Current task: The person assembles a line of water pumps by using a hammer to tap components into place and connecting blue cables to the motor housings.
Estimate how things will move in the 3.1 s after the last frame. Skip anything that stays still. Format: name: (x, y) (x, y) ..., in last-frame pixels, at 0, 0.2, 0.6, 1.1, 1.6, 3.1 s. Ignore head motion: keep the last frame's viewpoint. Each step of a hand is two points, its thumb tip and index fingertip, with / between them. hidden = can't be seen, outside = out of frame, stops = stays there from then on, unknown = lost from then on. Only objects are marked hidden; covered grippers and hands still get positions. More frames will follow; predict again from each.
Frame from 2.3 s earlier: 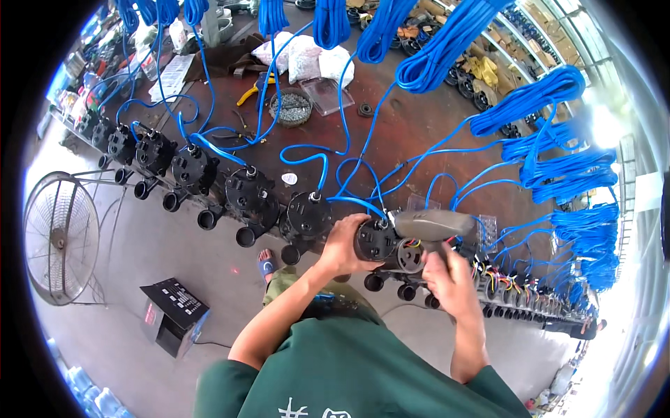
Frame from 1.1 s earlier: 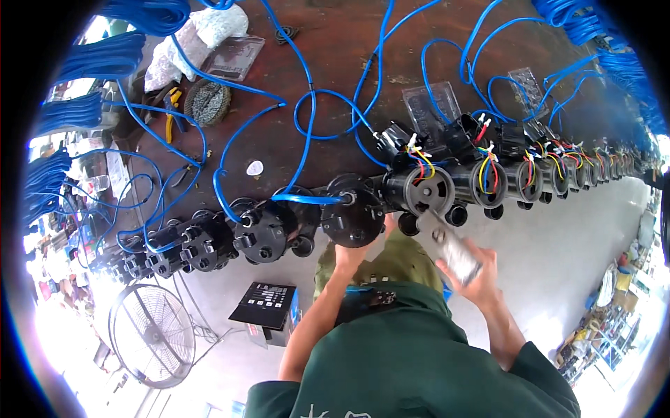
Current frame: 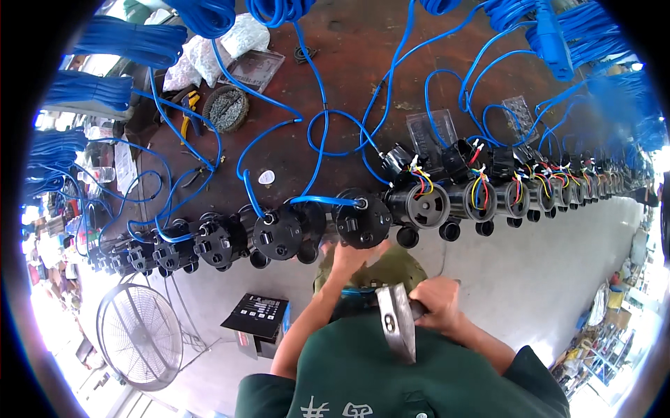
steel-headed hammer: (399, 322) (395, 267) (404, 311) (405, 302) (415, 293) (406, 234)
left hand: (377, 249)/(369, 231) (376, 245)/(374, 228) (376, 254)/(371, 236) (380, 252)/(364, 236) (379, 253)/(375, 235) (386, 234)/(346, 196)
right hand: (407, 305)/(414, 299) (408, 274)/(415, 266) (411, 303)/(418, 292) (405, 297)/(413, 289) (419, 295)/(424, 288) (405, 281)/(413, 272)

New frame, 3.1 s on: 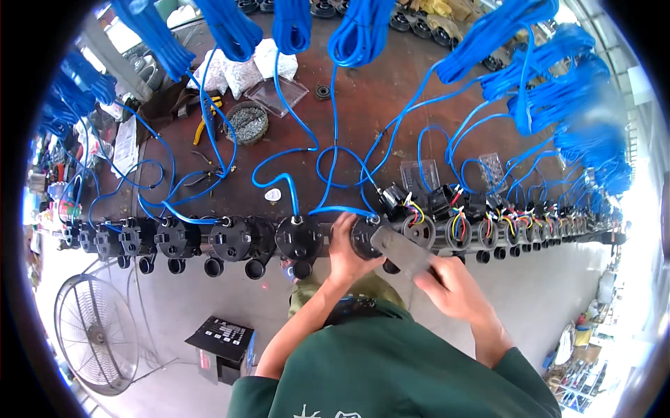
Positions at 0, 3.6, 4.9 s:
steel-headed hammer: (403, 252) (499, 229) (499, 229)
black pump cap with blue cable: (394, 199) (417, 191) (421, 209)
left hand: (381, 255)/(354, 217) (413, 203)/(417, 177) (413, 227)/(398, 204)
right hand: (411, 280)/(415, 276) (611, 309)/(618, 296) (429, 184)/(421, 188)

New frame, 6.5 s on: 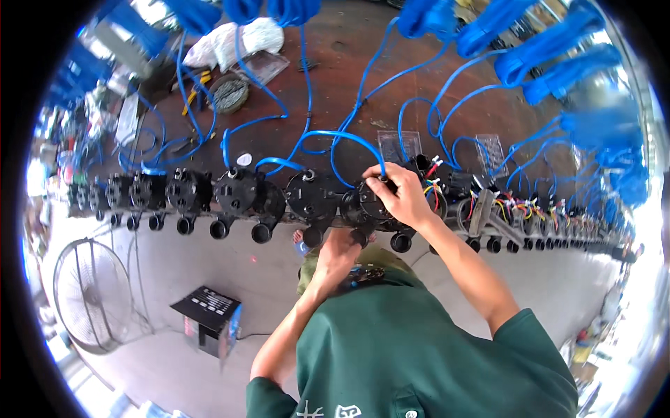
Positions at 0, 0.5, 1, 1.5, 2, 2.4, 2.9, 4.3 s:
steel-headed hammer: (483, 213) (483, 213) (483, 213) (478, 224) (445, 232) (418, 237) (448, 227) (472, 189)
black pump cap with blue cable: (378, 198) (370, 208) (374, 203) (370, 209) (371, 210) (370, 211) (370, 212) (386, 201)
left hand: (359, 246)/(351, 232) (372, 245)/(355, 230) (360, 225)/(343, 204) (380, 205)/(367, 181) (377, 209)/(368, 184) (376, 211)/(367, 186) (377, 212)/(365, 187) (401, 220)/(376, 178)
right hand: (371, 182)/(371, 178) (369, 193)/(371, 183) (383, 186)/(370, 173) (493, 242)/(499, 221) (438, 248)/(432, 259) (417, 257)/(412, 263) (435, 239)/(446, 236) (447, 224)/(450, 210)

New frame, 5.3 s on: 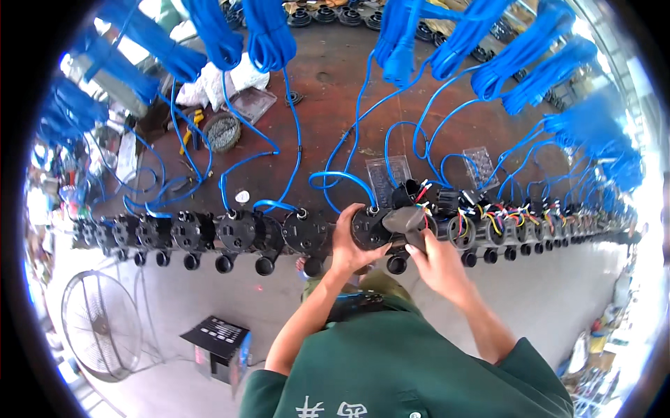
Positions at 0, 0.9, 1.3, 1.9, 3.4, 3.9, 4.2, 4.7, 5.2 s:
steel-headed hammer: (405, 220) (424, 277) (407, 306) (500, 236) (511, 221) (511, 221) (511, 221) hidden hidden
black pump cap with blue cable: (371, 228) (362, 244) (359, 245) (370, 227) stops
black pump cap with blue cable: (407, 194) (407, 194) (407, 194) (407, 194) (436, 194) (427, 207) (431, 212) (437, 212) (431, 215)
left hand: (385, 243)/(360, 205) (372, 271)/(365, 255) (368, 270)/(363, 272) (400, 275)/(389, 277) (441, 221)/(423, 225) (420, 231)/(408, 215) (420, 236)/(405, 212) (423, 240)/(414, 233) (440, 246)/(395, 224)
right hand: (410, 248)/(420, 236) (412, 294)/(417, 288) (403, 312)/(408, 306) (499, 250)/(514, 242) (443, 171)/(436, 178) (432, 183)/(431, 187) stops

